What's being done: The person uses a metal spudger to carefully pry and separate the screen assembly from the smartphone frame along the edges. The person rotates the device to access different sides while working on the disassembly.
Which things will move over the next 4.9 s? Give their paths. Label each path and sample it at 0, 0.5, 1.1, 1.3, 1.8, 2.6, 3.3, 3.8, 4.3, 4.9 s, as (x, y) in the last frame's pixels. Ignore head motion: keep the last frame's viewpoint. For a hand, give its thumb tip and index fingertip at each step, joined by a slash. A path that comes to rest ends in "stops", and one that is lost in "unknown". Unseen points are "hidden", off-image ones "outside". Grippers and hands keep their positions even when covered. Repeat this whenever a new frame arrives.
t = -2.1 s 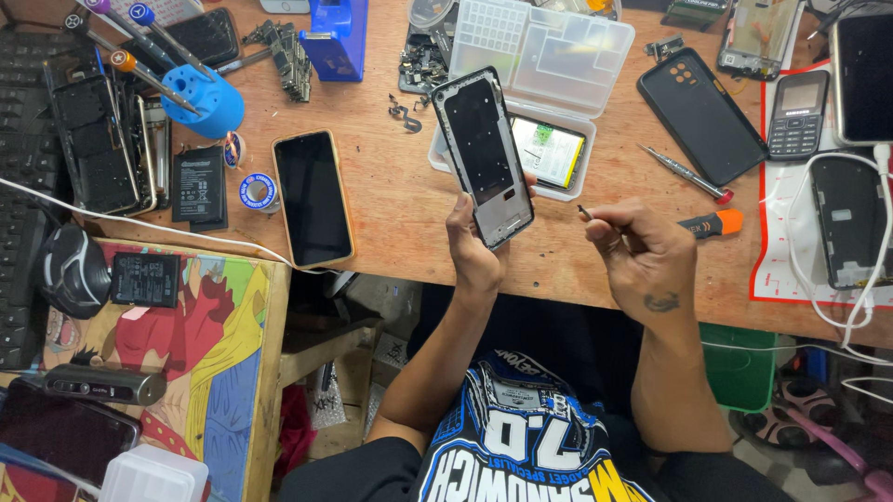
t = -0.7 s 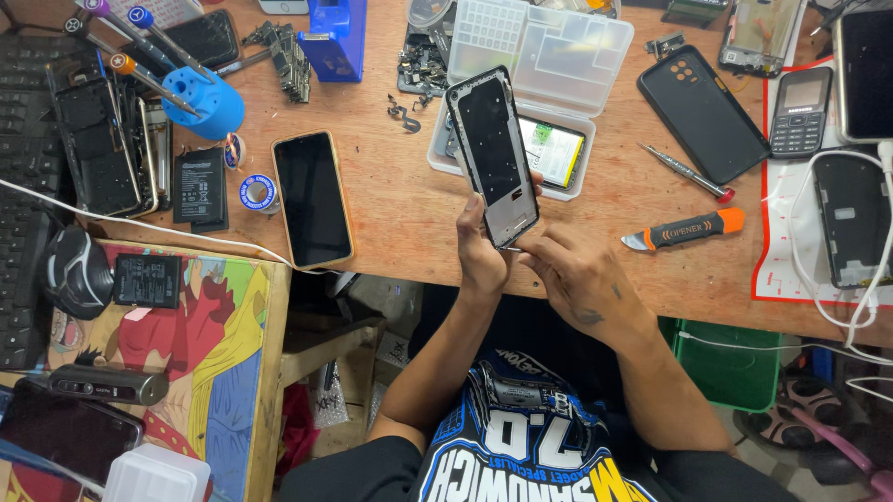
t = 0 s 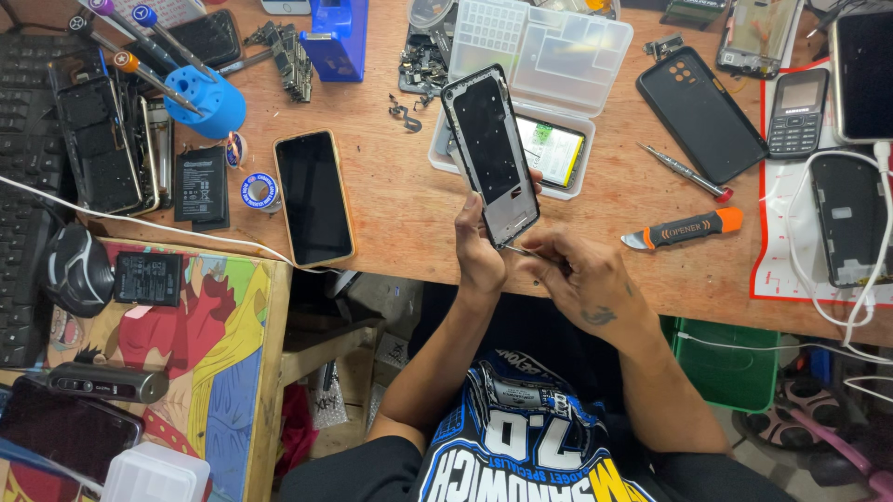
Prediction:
right hand: (522, 262)/(529, 242) (519, 264)/(522, 244) (521, 257)/(524, 241) (529, 257)/(522, 243) (523, 265)/(518, 249) (523, 256)/(521, 244) (521, 257)/(514, 250) (515, 262)/(517, 251) (522, 262)/(513, 257) (528, 256)/(526, 240)

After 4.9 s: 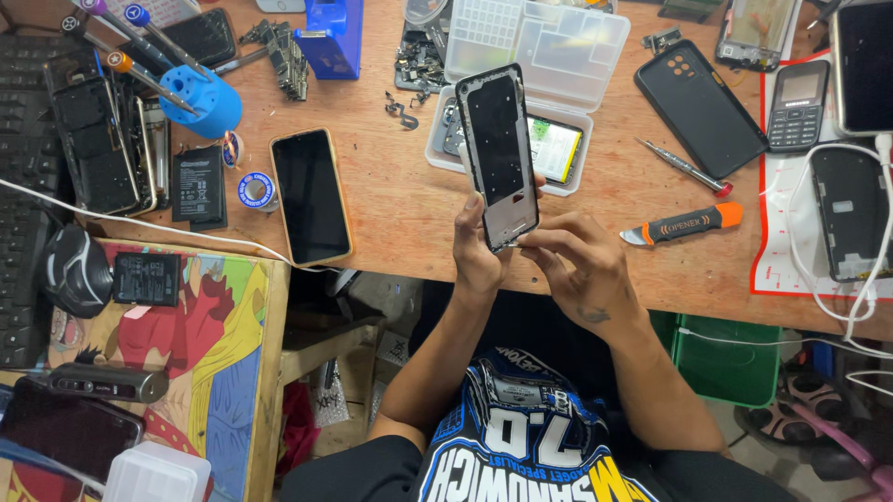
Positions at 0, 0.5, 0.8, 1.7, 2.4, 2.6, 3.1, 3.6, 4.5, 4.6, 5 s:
black and silver smartphone frame: (497, 156) (505, 158) (502, 158) (496, 157) (490, 157) (482, 154) (470, 161) (469, 171) (475, 225) (472, 232) (461, 227)
thin metal spudger tool: (530, 247) (530, 252) (533, 257) (534, 245) (547, 246) (546, 254) (558, 268) (564, 236) (580, 232) (581, 229) (568, 240)
left hand: (468, 197)/(520, 174) (476, 195)/(527, 179) (476, 196)/(525, 179) (470, 196)/(525, 174) (463, 195)/(520, 175) (456, 193)/(512, 169) (452, 193)/(497, 166) (441, 199)/(488, 170) (528, 273)/(497, 173) (527, 275)/(491, 181) (523, 260)/(480, 177)
right hand: (527, 253)/(525, 236) (533, 256)/(525, 241) (522, 261)/(526, 247) (525, 252)/(526, 233) (539, 246)/(534, 235) (531, 259)/(528, 251) (534, 267)/(532, 259) (551, 244)/(549, 204) (566, 224)/(550, 218) (559, 218)/(546, 212) (564, 244)/(561, 225)

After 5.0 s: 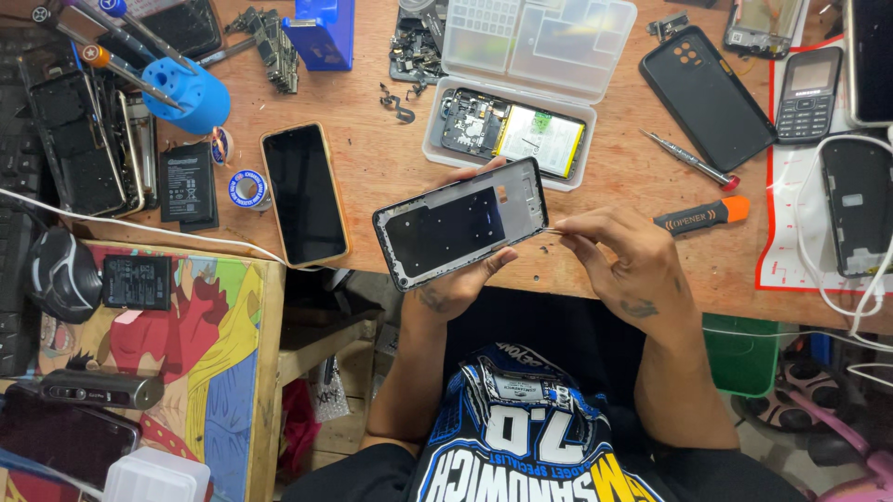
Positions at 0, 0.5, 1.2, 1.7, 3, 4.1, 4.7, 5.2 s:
left hand: (524, 256)/(479, 171) (528, 261)/(496, 190) (522, 255)/(480, 170) (513, 250)/(471, 168) (509, 252)/(491, 190) (509, 256)/(488, 188) (511, 262)/(502, 220) (513, 263)/(500, 233)
right hand: (565, 239)/(562, 219) (564, 242)/(556, 224) (558, 240)/(551, 218) (560, 240)/(557, 224) (570, 249)/(557, 240) (565, 245)/(568, 228) (567, 245)/(558, 239) (574, 251)/(551, 239)

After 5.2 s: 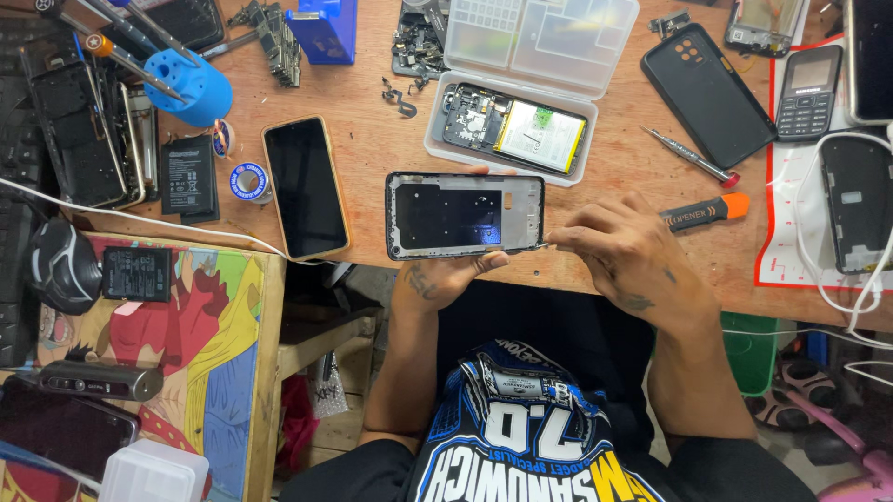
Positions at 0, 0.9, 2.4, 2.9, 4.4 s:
thin metal spudger tool: (561, 245) (588, 241) (561, 247) (561, 243) (560, 233)
left hand: (513, 260)/(500, 229) (511, 254)/(495, 190) (503, 264)/(493, 225) (503, 256)/(492, 230) (501, 248)/(478, 192)
right hand: (574, 248)/(551, 236) (569, 251)/(565, 215) (567, 248)/(553, 242) (565, 250)/(559, 232) (553, 239)/(551, 224)

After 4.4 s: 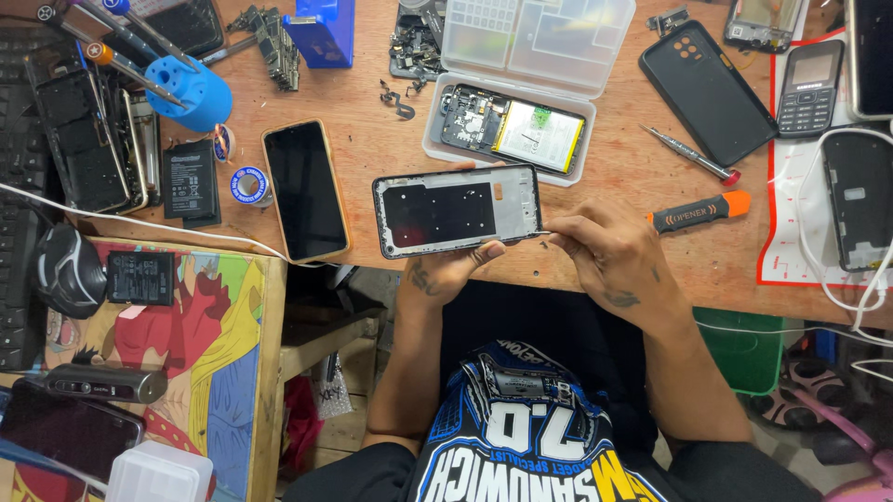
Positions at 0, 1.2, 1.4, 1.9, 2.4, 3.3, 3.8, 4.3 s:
black and silver smartphone frame: (456, 211) (463, 199) (464, 200) (467, 200) (466, 188) (480, 183) (479, 188) (480, 191)
thin metal spudger tool: (561, 233) (564, 226) (565, 226) (567, 227) (565, 211) (583, 208) stops
left hand: (502, 248)/(478, 193) (510, 235)/(478, 163) (512, 236)/(479, 166) (517, 233)/(484, 164) (519, 217)/(479, 147) (535, 210)/(489, 140) (531, 214)/(494, 147) (531, 217)/(492, 145)
right hand: (554, 238)/(551, 224) (559, 232)/(554, 217) (567, 230)/(553, 213) (553, 239)/(556, 216) (561, 212)/(557, 199) (565, 210)/(573, 197) (558, 220)/(577, 196) (569, 207)/(563, 200)

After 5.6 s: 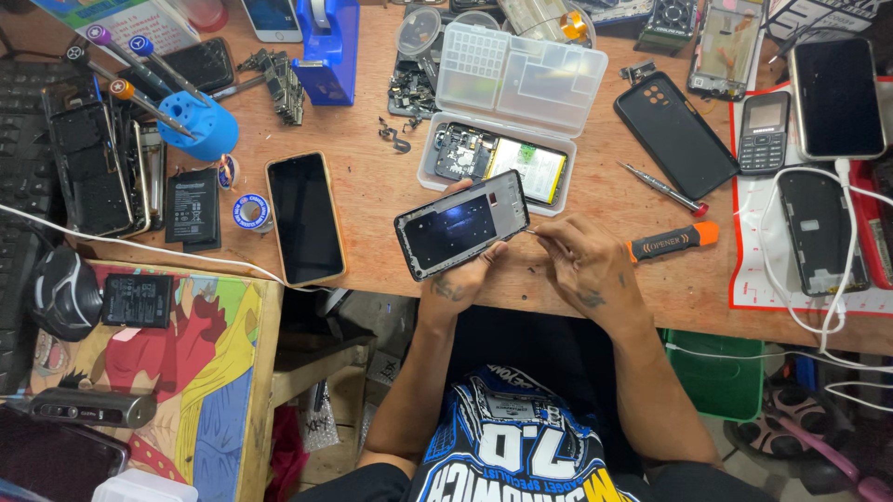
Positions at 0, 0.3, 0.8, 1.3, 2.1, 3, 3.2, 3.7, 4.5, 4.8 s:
black and silver smartphone frame: (462, 224) (463, 226) (463, 225) (463, 224) (466, 225) (467, 224) (468, 225) (460, 209) (449, 214) (447, 196)
thin metal spudger tool: (550, 240) (548, 239) (551, 239) (552, 244) (558, 243) (615, 206) (666, 209) (562, 241) (553, 256) (535, 257)
left hand: (510, 241)/(479, 190) (513, 243)/(479, 188) (513, 244)/(475, 185) (515, 244)/(475, 187) (516, 246)/(481, 193) (518, 245)/(481, 189) (518, 246)/(481, 185) (496, 250)/(464, 184) (482, 234)/(483, 191) (480, 203)/(482, 170)
right hand: (544, 244)/(539, 230) (541, 246)/(543, 227) (533, 255)/(542, 231) (528, 253)/(543, 233) (541, 245)/(548, 238) (609, 212)/(618, 208) (646, 191)/(660, 190) (553, 249)/(551, 233) (548, 262)/(547, 248) (531, 264)/(533, 249)

